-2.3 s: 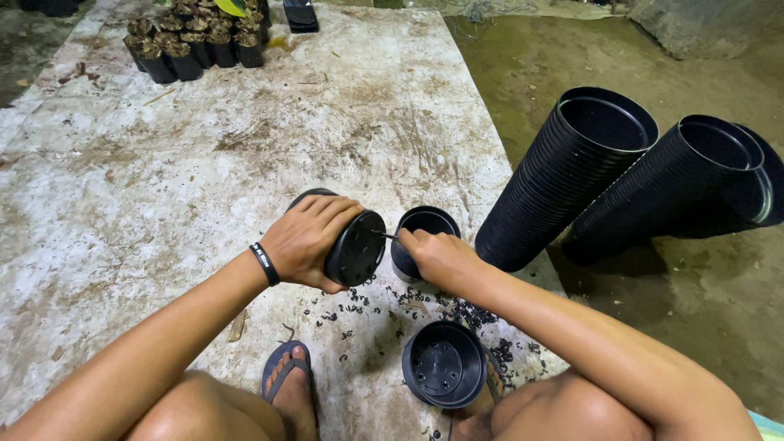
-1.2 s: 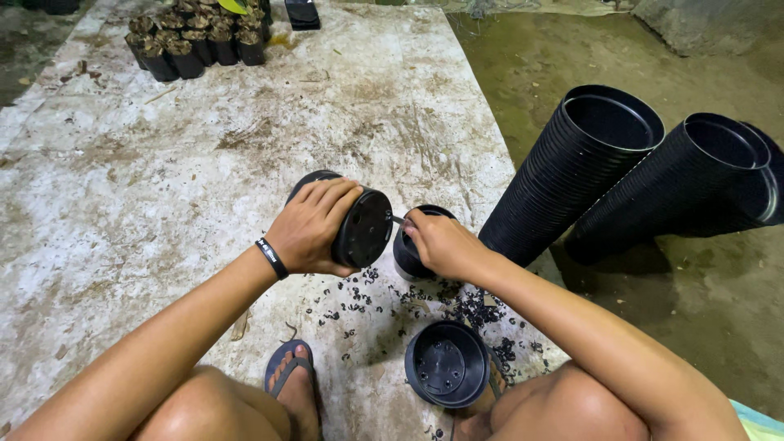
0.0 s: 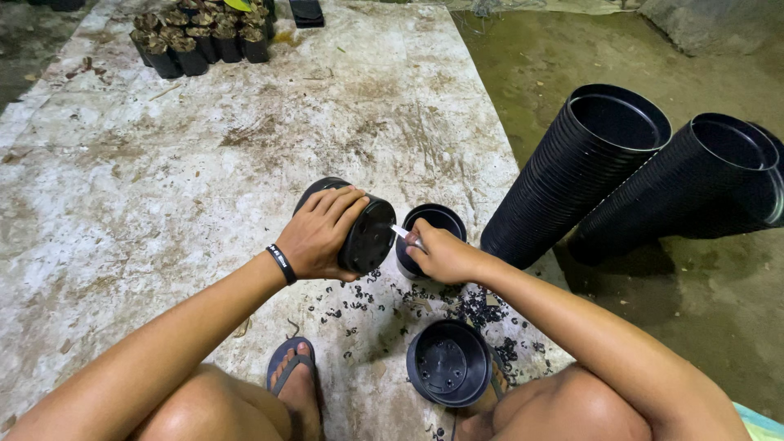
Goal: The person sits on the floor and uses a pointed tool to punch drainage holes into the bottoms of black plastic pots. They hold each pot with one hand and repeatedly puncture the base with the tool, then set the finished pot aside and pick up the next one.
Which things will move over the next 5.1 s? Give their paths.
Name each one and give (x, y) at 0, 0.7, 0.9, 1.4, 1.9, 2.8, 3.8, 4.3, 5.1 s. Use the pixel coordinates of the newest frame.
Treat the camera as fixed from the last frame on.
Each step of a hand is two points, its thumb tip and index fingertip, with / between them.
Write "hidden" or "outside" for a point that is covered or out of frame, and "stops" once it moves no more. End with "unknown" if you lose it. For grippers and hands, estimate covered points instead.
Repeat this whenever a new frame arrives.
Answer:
black plastic pot: (350, 227) (355, 239) (357, 236) (350, 232) (353, 247) (359, 249) (349, 221) (352, 213) (354, 209)
small pointed knife: (408, 236) (406, 241) (405, 241) (413, 235) (393, 259) (389, 261) (393, 253) stops
left hand: (357, 274)/(364, 200) (359, 286)/(375, 212) (357, 286)/(378, 218) (355, 271)/(342, 191) (357, 279)/(352, 204) (367, 280)/(362, 206) (358, 266)/(357, 185) (365, 258)/(363, 181) (358, 265)/(370, 194)
right hand: (407, 251)/(412, 241) (408, 246)/(423, 250) (408, 238)/(417, 256) (422, 240)/(424, 246) (400, 267)/(408, 258) (396, 267)/(404, 251) (406, 262)/(408, 257) (394, 257)/(396, 265) (403, 253)/(403, 276)

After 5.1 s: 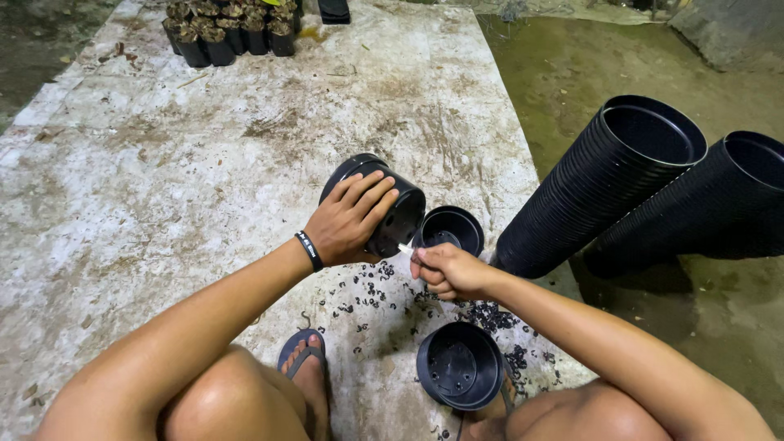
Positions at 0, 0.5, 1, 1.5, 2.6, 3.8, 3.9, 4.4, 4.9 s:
black plastic pot: (375, 206) (372, 218) (375, 216) (370, 203) (375, 212) (451, 237) stops
small pointed knife: (412, 252) (408, 259) (408, 264) (410, 252) (440, 233) (468, 272) (472, 281) (478, 280) (466, 273)
left hand: (376, 261)/(393, 191) (380, 260)/(381, 184) (376, 267)/(401, 204) (373, 261)/(389, 192) (380, 253)/(358, 172) (417, 416)/(440, 381) (436, 424)/(446, 386) (445, 405)/(439, 402) (442, 419)/(455, 410)
right hand: (420, 252)/(419, 275) (409, 268)/(424, 264) (411, 262)/(423, 282) (419, 247)/(415, 271) (437, 234)/(437, 248) (471, 287)/(475, 277) (474, 295)/(476, 282) (479, 297)/(482, 286) (472, 290)/(475, 279)

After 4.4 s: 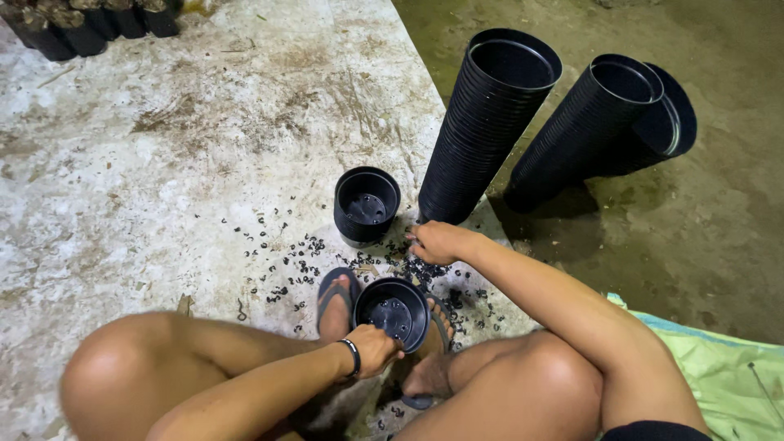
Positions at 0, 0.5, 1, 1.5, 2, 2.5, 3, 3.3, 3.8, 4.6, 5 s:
black plastic pot: (392, 315) (397, 323) (337, 249) (327, 208) (319, 224) (308, 220) (307, 225) (305, 227) (305, 227) (309, 241) (309, 250)
small pointed knife: (410, 234) (398, 230) (382, 177) (367, 165) (346, 183) (347, 199) (350, 202) (351, 203) (353, 199) (332, 217) (330, 220)
left hand: (399, 356)/(395, 355) (398, 369)/(408, 358) (307, 223)/(310, 221) (296, 217)/(277, 201) (334, 266)/(313, 172) (319, 264)/(302, 172) (318, 272)/(307, 181) (315, 274)/(313, 186) (314, 275)/(314, 186) (317, 284)/(323, 196) (322, 286)/(327, 210)
right hand: (413, 250)/(415, 239) (406, 245)/(408, 234) (370, 190)/(371, 193) (348, 224)/(362, 180) (336, 237)/(339, 175) (352, 209)/(357, 204) (355, 205)/(368, 203) (360, 206)/(372, 198) (360, 205)/(374, 197) (338, 220)/(353, 211) (337, 224)/(359, 212)

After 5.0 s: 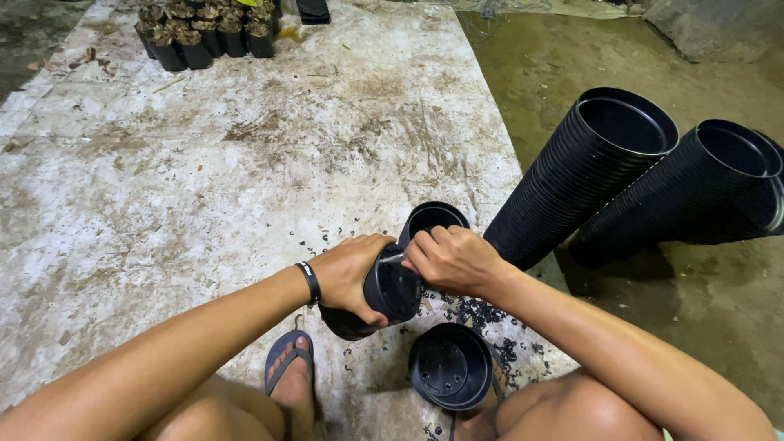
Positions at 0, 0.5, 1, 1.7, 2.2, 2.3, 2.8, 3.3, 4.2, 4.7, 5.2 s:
black plastic pot: (380, 288) (364, 263) (360, 243) (362, 230) (369, 218) (371, 218) (366, 234) (366, 247) (369, 248) (365, 256) (361, 227)
small pointed knife: (399, 257) (400, 253) (401, 268) (395, 259) (389, 276) (389, 278) (394, 273) (429, 248) (416, 267) (402, 270) (406, 253)
left hand: (380, 322)/(394, 244) (375, 302)/(388, 228) (359, 291)/(396, 227) (362, 285)/(390, 212) (370, 248)/(392, 217) (371, 251)/(395, 222) (370, 279)/(365, 191) (363, 293)/(365, 204) (366, 296)/(373, 207) (370, 299)/(374, 213) (363, 279)/(394, 208)
right hand: (405, 262)/(429, 253) (400, 260)/(427, 262) (401, 261)/(423, 293) (400, 266)/(412, 276) (394, 274)/(410, 293) (394, 277)/(411, 296) (403, 274)/(415, 296) (439, 255)/(445, 252) (436, 274)/(432, 262) (416, 273)/(429, 261) (411, 260)/(424, 272)

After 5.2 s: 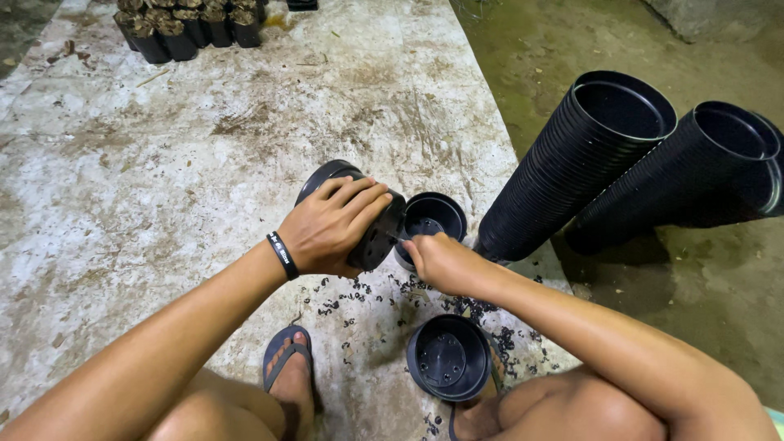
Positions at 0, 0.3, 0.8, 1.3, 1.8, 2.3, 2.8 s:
small pointed knife: (401, 241) (405, 255) (406, 249) (405, 251) (408, 242) (421, 214) (398, 246)
left hand: (356, 268)/(385, 195) (349, 272)/(377, 195) (353, 259)/(384, 204) (354, 233)/(374, 205) (361, 255)/(339, 165) (365, 265)/(358, 178) (366, 268)/(360, 180)
right hand: (406, 248)/(419, 260) (407, 246)/(417, 278) (403, 243)/(413, 268) (410, 245)/(425, 263) (416, 255)/(419, 252) (426, 222)/(426, 226) (408, 259)/(412, 246)

